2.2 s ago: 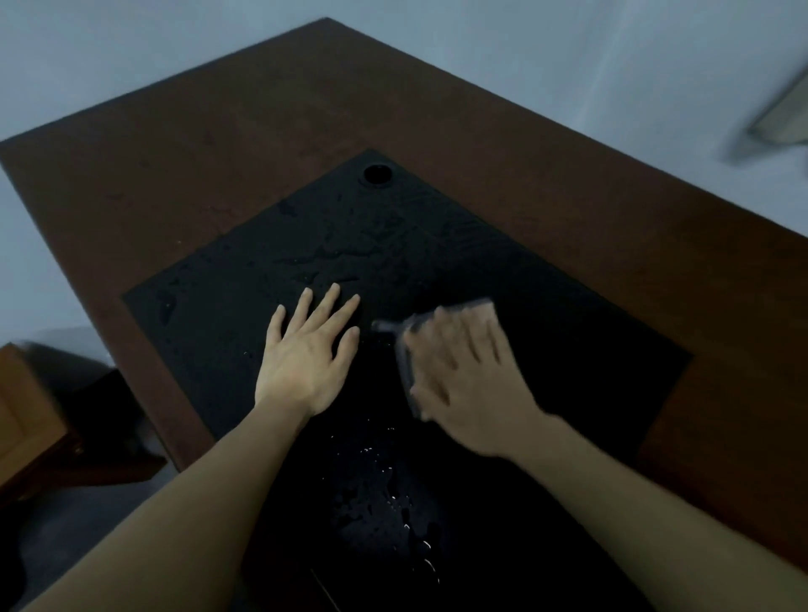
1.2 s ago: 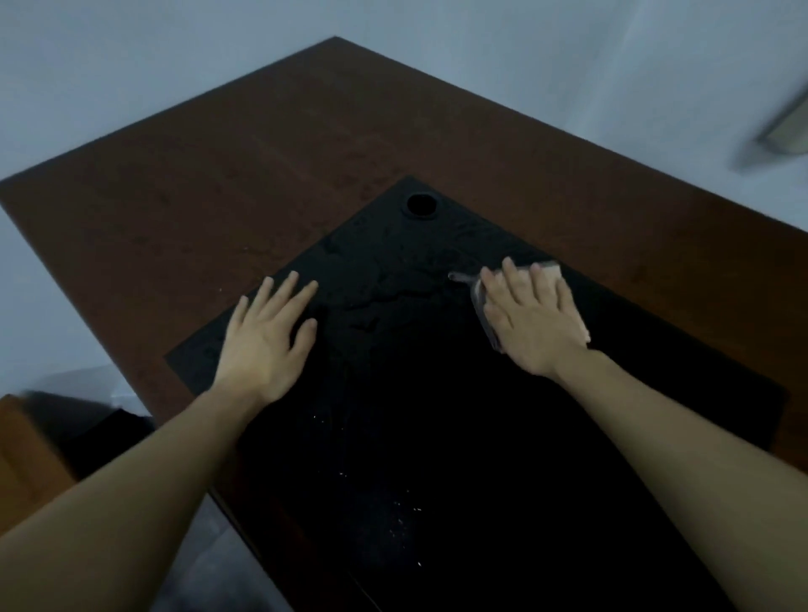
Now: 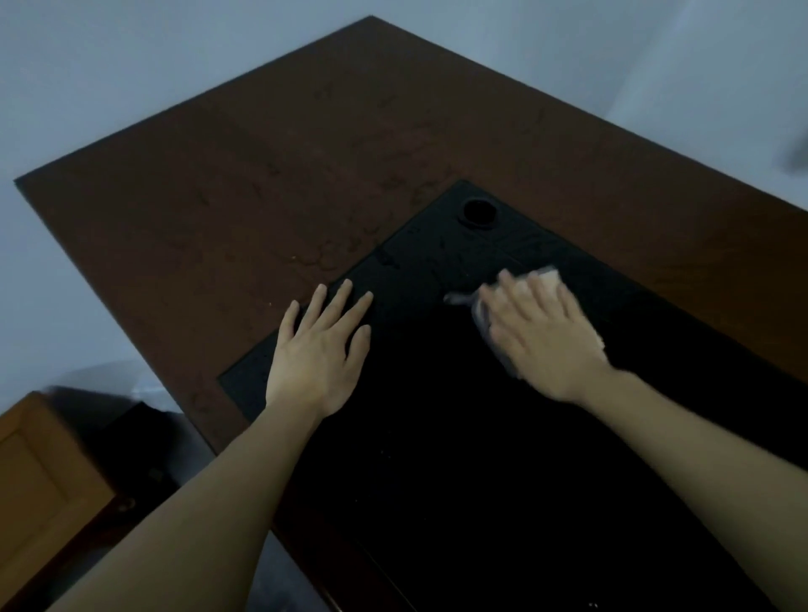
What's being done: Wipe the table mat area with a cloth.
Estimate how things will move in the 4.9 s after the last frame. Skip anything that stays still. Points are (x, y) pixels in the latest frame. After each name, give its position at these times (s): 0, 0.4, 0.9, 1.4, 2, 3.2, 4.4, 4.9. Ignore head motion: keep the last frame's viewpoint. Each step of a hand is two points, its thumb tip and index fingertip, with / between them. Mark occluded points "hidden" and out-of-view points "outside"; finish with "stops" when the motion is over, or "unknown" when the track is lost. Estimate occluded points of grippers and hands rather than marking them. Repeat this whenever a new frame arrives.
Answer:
pink cloth with grey trim and loop: (537, 324) (448, 372) (453, 304) (497, 288) (482, 281) (421, 267) (374, 273) (326, 262)
left hand: (365, 323)/(368, 287) (363, 319)/(354, 275) (349, 314)/(336, 274) (341, 308)/(324, 272) (293, 293)/(297, 258) (259, 254)/(269, 229) (240, 245)/(248, 221) (236, 237)/(239, 218)
right hand: (497, 321)/(485, 287) (414, 397)/(390, 359) (412, 311)/(399, 274) (456, 292)/(443, 257) (437, 288)/(430, 250) (381, 268)/(382, 243) (338, 284)/(332, 264) (287, 282)/(282, 260)

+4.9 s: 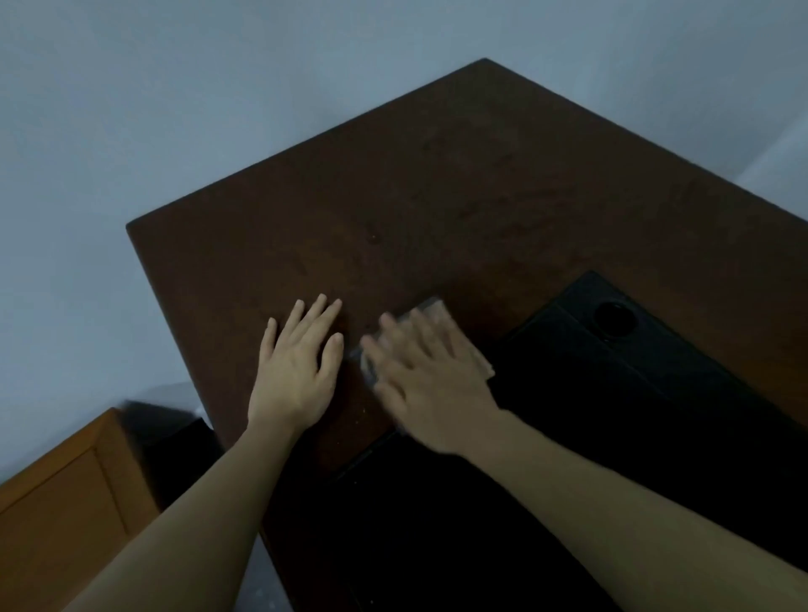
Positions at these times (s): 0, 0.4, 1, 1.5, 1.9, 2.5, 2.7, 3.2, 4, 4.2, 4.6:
pink cloth with grey trim and loop: (425, 361) (488, 303) (469, 276) (473, 254) (395, 300) (372, 279) (452, 235) (402, 270) (430, 221) (381, 221) (390, 204)
left hand: (335, 331)/(336, 298) (335, 315)/(337, 286) (328, 292)/(335, 260) (283, 261)/(291, 234) (280, 261)/(290, 233) (277, 253)/(286, 230) (277, 256)/(284, 231) (277, 253)/(287, 230) (270, 249)/(270, 227) (266, 248)/(270, 227) (214, 216)/(228, 198)
right hand: (382, 385)/(376, 348) (447, 302)/(445, 265) (428, 270)/(434, 234) (436, 250)/(438, 218) (356, 313)/(350, 279) (331, 284)/(333, 255) (419, 228)/(423, 202) (366, 276)/(364, 253) (393, 221)/(397, 202) (339, 214)/(348, 190) (357, 204)/(360, 178)

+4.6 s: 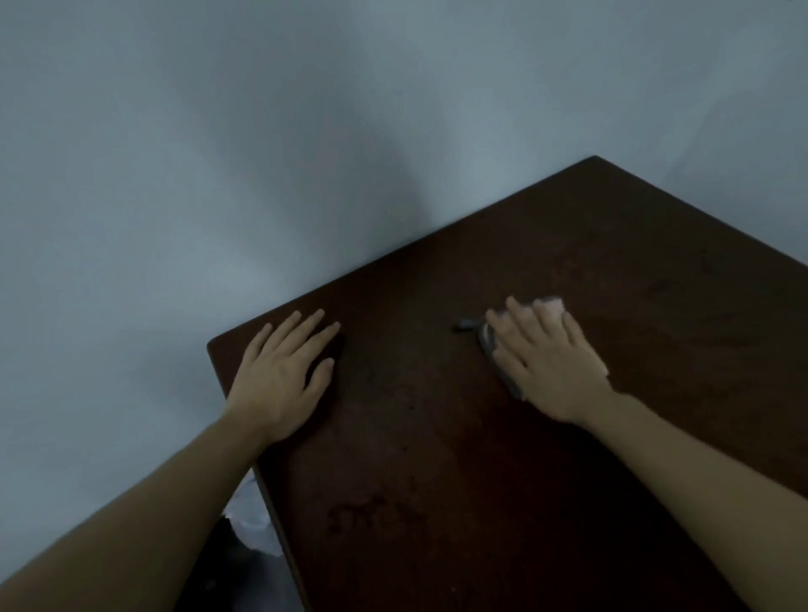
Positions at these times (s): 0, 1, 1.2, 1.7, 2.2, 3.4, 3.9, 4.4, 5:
pink cloth with grey trim and loop: (543, 348) (423, 317) (464, 313) (398, 315) (398, 313) (362, 400) (271, 348) (303, 388) (356, 352)
left hand: (330, 357)/(335, 320) (325, 357)/(334, 326) (325, 356)/(335, 323) (324, 354)/(327, 310) (427, 322)/(436, 286) (402, 402)/(390, 350) (305, 343)/(292, 308) (336, 394)/(337, 348) (387, 365)/(394, 320)
right hand: (503, 346)/(495, 305) (382, 320)/(380, 292) (426, 312)/(422, 289) (357, 311)/(362, 287) (465, 327)/(468, 294) (464, 330)/(466, 298) (463, 329)/(465, 296) (465, 328)/(465, 297) (472, 323)/(469, 300)

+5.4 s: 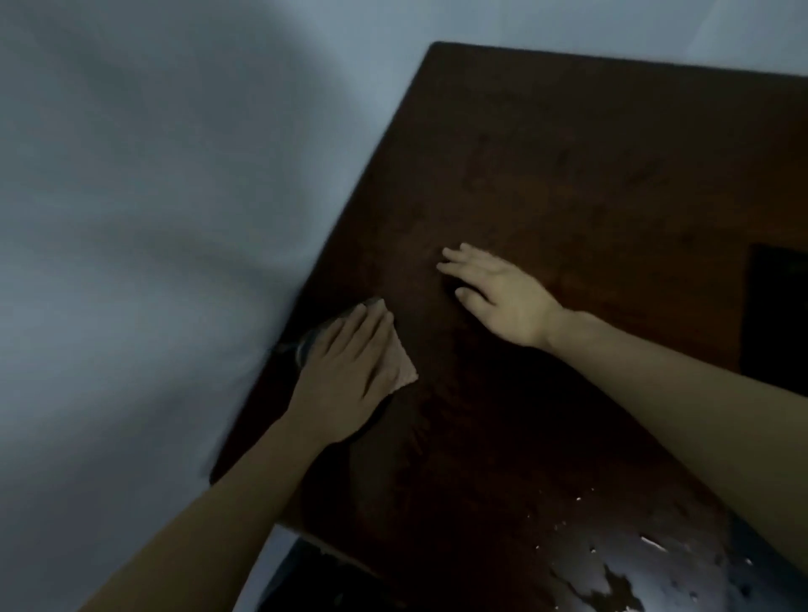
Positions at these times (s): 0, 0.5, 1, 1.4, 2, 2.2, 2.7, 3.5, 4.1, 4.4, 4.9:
pink cloth with grey trim and loop: (359, 352) (439, 372) (501, 561) (528, 402) (637, 458) (644, 483) (586, 561) outside outside (644, 611) outside
left hand: (390, 362)/(385, 318) (470, 391)/(480, 337) (537, 603)/(550, 527) (571, 418)/(563, 357) (687, 494)/(702, 429) (648, 462)/(671, 403) (542, 432)/(550, 380) (556, 455)/(571, 408) (555, 454)/(569, 408) (554, 452)/(571, 408) (561, 458)/(569, 405)
right hand: (459, 287)/(440, 263) (612, 337)/(599, 300) (749, 462)/(737, 404) (754, 473)/(744, 414) outside (744, 489)/(754, 429) (545, 563)/(558, 477) (777, 540)/(805, 472) (802, 557)/outside (598, 585)/(618, 513) (777, 593)/outside

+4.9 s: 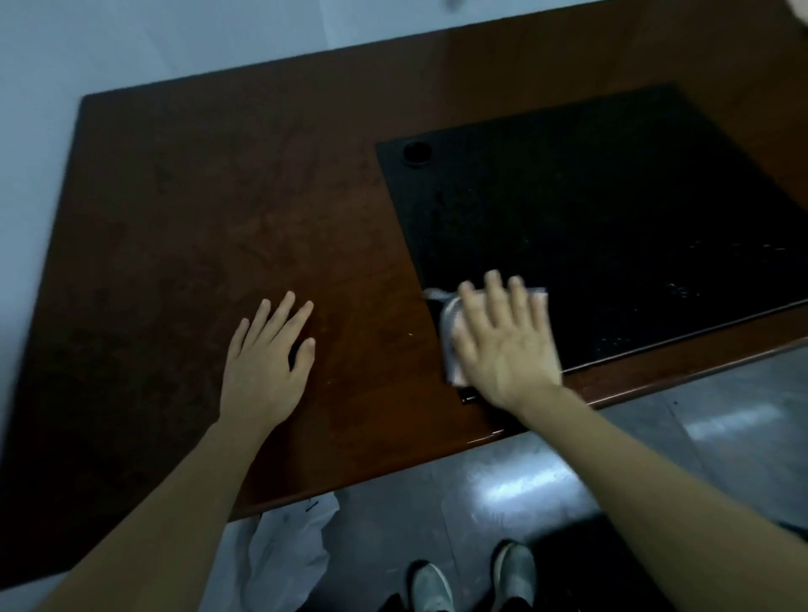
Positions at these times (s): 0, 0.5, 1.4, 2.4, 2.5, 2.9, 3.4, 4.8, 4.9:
pink cloth with grey trim and loop: (497, 336) (583, 279) (570, 264) (569, 323) (610, 280) (578, 305) (641, 273) (666, 304) (697, 271)
left hand: (307, 336)/(306, 302) (372, 303)/(373, 272) (456, 275)/(452, 250) (462, 274)/(453, 249) (463, 275)/(453, 249) (463, 276)/(451, 243) (467, 279)/(459, 249) (560, 222)/(559, 197) (562, 222)/(561, 197)
right hand: (461, 327)/(470, 287) (548, 270)/(549, 235) (542, 253)/(538, 222) (541, 330)/(527, 290) (579, 283)/(573, 248) (552, 292)/(550, 263) (612, 253)/(621, 227) (639, 305)/(629, 267) (670, 269)/(663, 234)

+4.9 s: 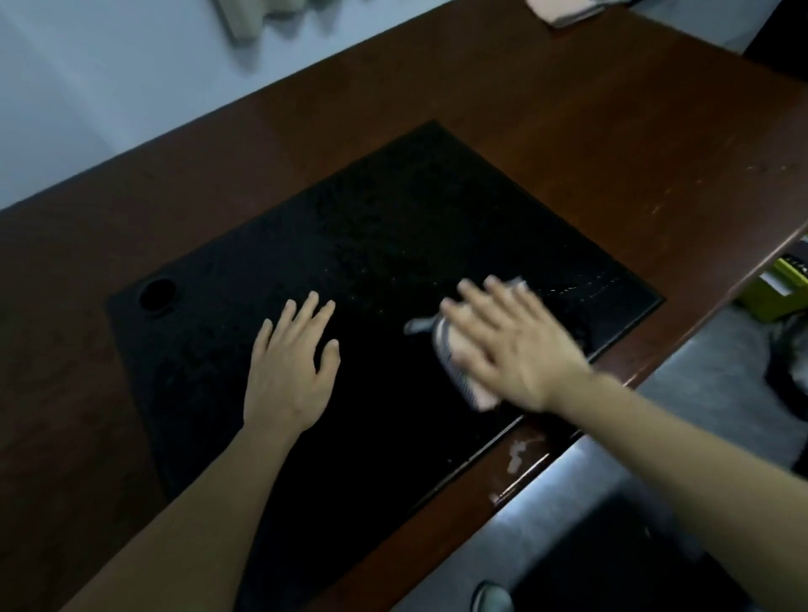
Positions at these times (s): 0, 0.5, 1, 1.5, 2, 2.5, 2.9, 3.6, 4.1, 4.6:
pink cloth with grey trim and loop: (492, 343) (403, 332) (436, 310) (451, 307) (525, 326) (505, 383) (478, 415) (535, 385) (577, 272) (577, 219)
left hand: (332, 334)/(332, 299) (328, 332)/(329, 299) (330, 333)/(321, 292) (335, 335)/(334, 297) (336, 335)/(336, 299) (347, 345)/(355, 306) (355, 348)/(365, 310) (427, 243)/(433, 219) (432, 243)/(437, 226) (432, 236)/(431, 212)
right hand: (462, 354)/(451, 306) (374, 345)/(361, 297) (403, 314)/(395, 271) (414, 301)/(416, 260) (488, 307)/(500, 272) (460, 378)/(467, 335) (434, 407)/(445, 363) (493, 383)/(494, 346) (533, 258)/(539, 222) (540, 202)/(545, 173)

